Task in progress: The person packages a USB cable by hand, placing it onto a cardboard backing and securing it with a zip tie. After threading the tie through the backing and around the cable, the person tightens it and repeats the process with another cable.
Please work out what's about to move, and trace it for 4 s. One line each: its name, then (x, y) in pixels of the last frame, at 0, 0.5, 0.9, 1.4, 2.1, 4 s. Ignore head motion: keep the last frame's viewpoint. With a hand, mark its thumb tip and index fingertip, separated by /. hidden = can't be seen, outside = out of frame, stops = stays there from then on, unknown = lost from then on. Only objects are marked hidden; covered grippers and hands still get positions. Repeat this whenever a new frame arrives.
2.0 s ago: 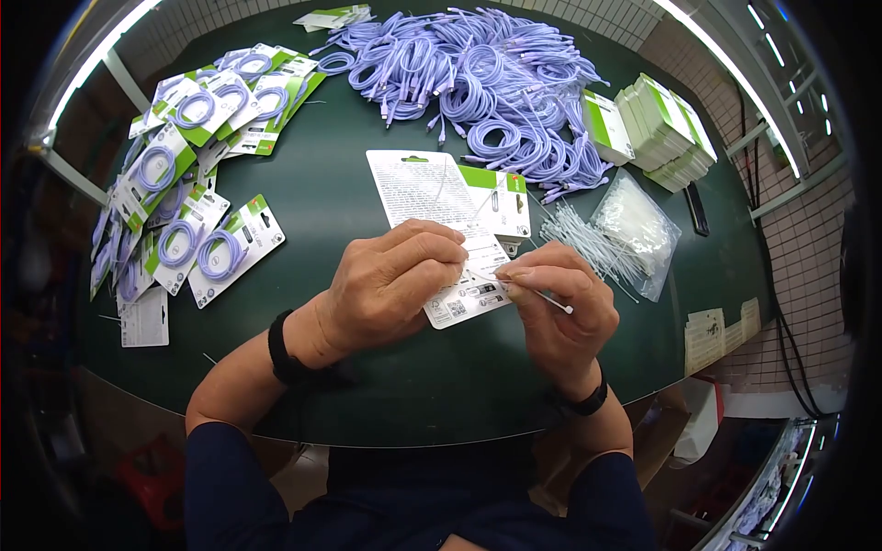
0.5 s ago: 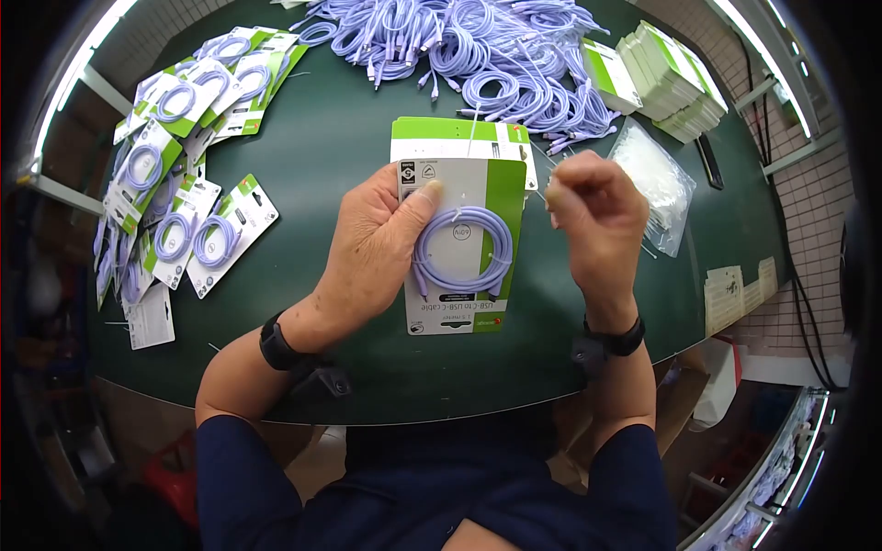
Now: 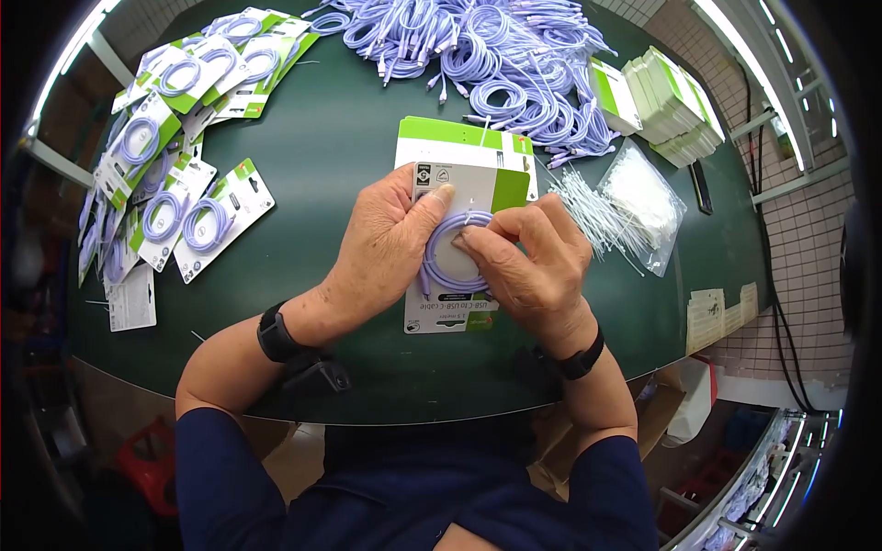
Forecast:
green and white cardboard backing card: (462, 248) (466, 239) (452, 209) (462, 220) (468, 233) hidden
coiled purple USB cable: (456, 252) (467, 243) (455, 206) (467, 221) (474, 231) hidden
white zip tie: (470, 209) (464, 222) (459, 234) (467, 253) (474, 241) (486, 296)
left hand: (447, 186)/(466, 181) (471, 227)/(476, 195) (440, 174)/(449, 148) (449, 194)/(459, 165) (456, 203)/(465, 173) unknown
right hand: (472, 243)/(476, 235) (483, 220)/(505, 220) (454, 275)/(478, 270) (465, 280)/(496, 276) (466, 285)/(487, 271) (465, 291)/(478, 283)

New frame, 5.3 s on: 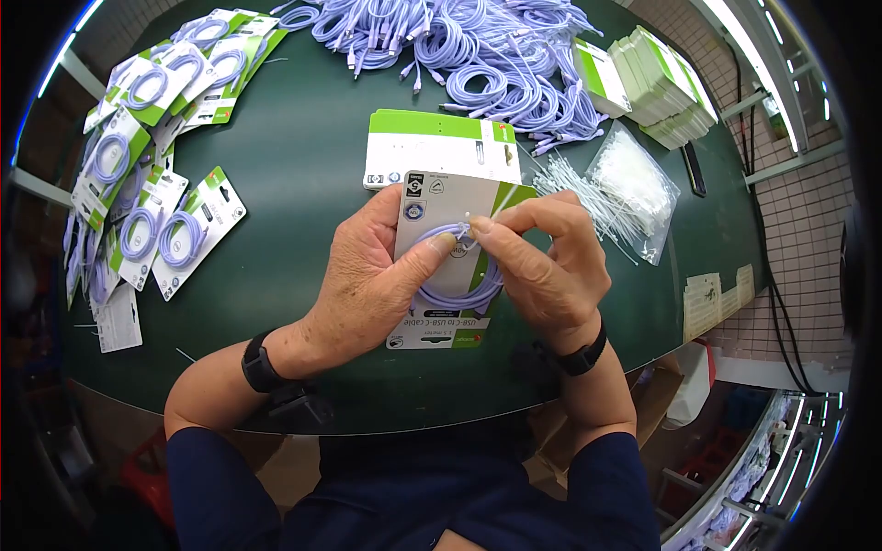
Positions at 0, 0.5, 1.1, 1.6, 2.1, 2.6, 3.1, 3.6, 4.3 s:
green and white cardboard backing card: (456, 259) (457, 256) (457, 256) (457, 255) (448, 254) (444, 247) (470, 278) (468, 285) (450, 281)
coiled purple USB cable: (456, 266) (455, 263) (455, 264) (454, 264) (448, 266) (443, 262) (470, 290) (469, 296) (450, 291)
white zip tie: (469, 234) (468, 246) (469, 249) (467, 248) (466, 249) (464, 243) (478, 275) (488, 285) (467, 261)
right hand: (485, 243)/(478, 229) (480, 266)/(480, 260) (483, 254)/(489, 251) (483, 256)/(479, 244) (476, 233)/(476, 225) (477, 233)/(476, 217) (499, 219)/(484, 214) (506, 237)/(492, 235) (488, 207)/(492, 212)

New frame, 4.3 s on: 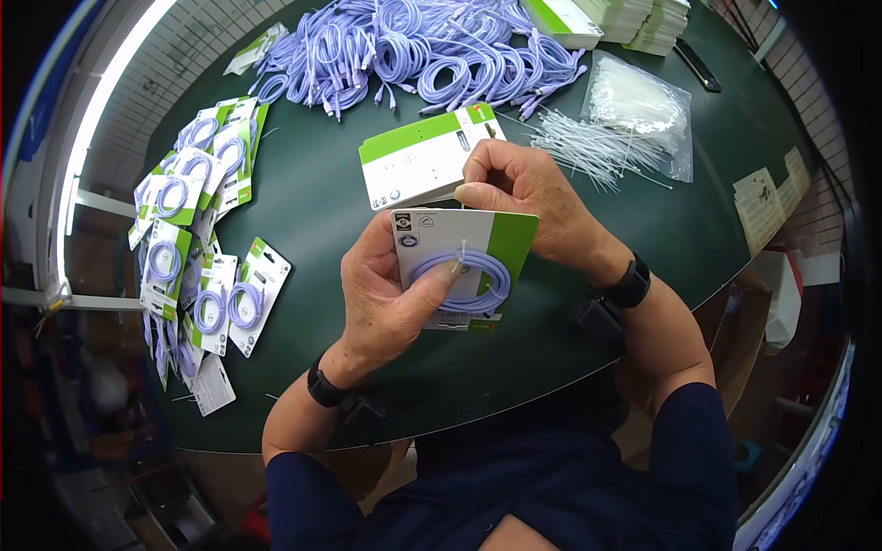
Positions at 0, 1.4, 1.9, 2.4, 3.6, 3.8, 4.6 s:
green and white cardboard backing card: (462, 270) (455, 207) (465, 196) (454, 201) (225, 234) stops
coiled purple USB cable: (460, 280) (456, 201) (462, 183) (453, 189) (226, 222) stops
white zip tie: (462, 248) (413, 170) (428, 150) (419, 152) hidden hidden hidden
left hand: (457, 266)/(436, 210) (405, 227)/(405, 177) (410, 223)/(355, 172) (446, 255)/(440, 221) (151, 271)/(137, 275) (187, 247)/(170, 240) (467, 94)/(445, 85)
right hand: (461, 193)/(471, 195) (446, 212)/(438, 196) (456, 194)/(451, 177) (450, 205)/(446, 188) (462, 214)/(452, 210) (453, 217)/(443, 213) (458, 221)/(449, 215)

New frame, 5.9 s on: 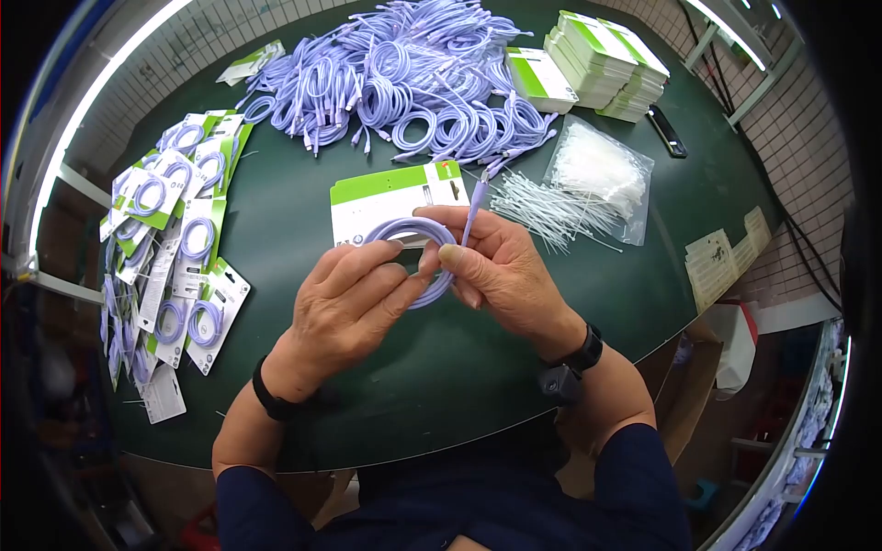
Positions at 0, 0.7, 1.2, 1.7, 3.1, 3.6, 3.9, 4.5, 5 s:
coiled purple USB cable: (411, 262) (407, 252) (385, 271) (391, 298) (400, 304) (395, 289) (416, 247) (407, 276) (372, 287)
left hand: (393, 294)/(418, 275) (408, 299)/(400, 267) (348, 246)/(375, 218) (365, 242)/(401, 237) (406, 273)/(413, 274) (396, 261)/(403, 254) (401, 303)/(374, 220) (439, 314)/(450, 279) (408, 321)/(416, 317)
right hand: (444, 249)/(418, 220) (440, 253)/(412, 224) (425, 245)/(392, 255) (411, 265)/(414, 306) (408, 292)/(430, 317) (406, 278)/(428, 307) (445, 226)/(441, 269) (430, 252)/(420, 225) (422, 309)/(399, 269)

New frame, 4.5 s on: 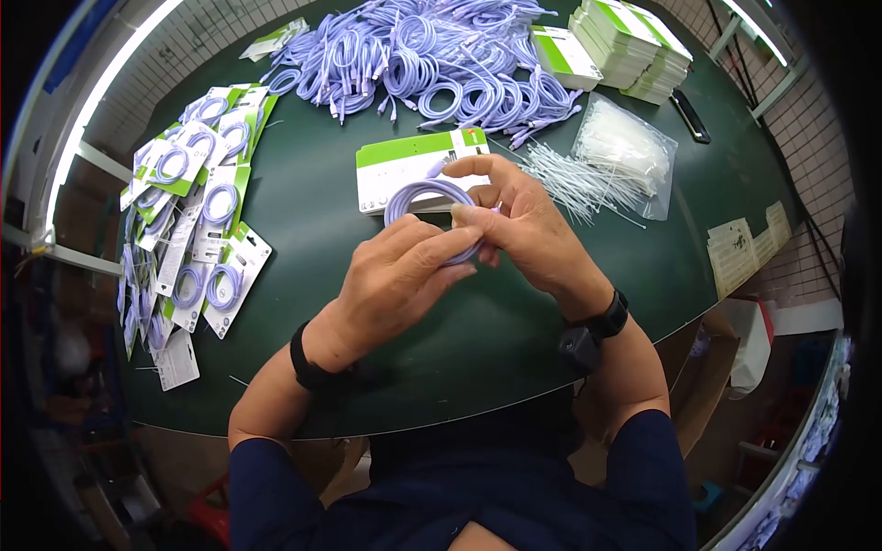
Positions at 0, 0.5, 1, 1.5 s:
coiled purple USB cable: (433, 223) (407, 227) (413, 235) (421, 220)
left hand: (463, 270)/(476, 231) (432, 273)/(441, 267) (416, 290)/(431, 285) (417, 277)/(426, 269)
right hand: (457, 204)/(446, 181) (446, 259)/(425, 215) (451, 292)/(439, 264) (456, 269)/(448, 260)

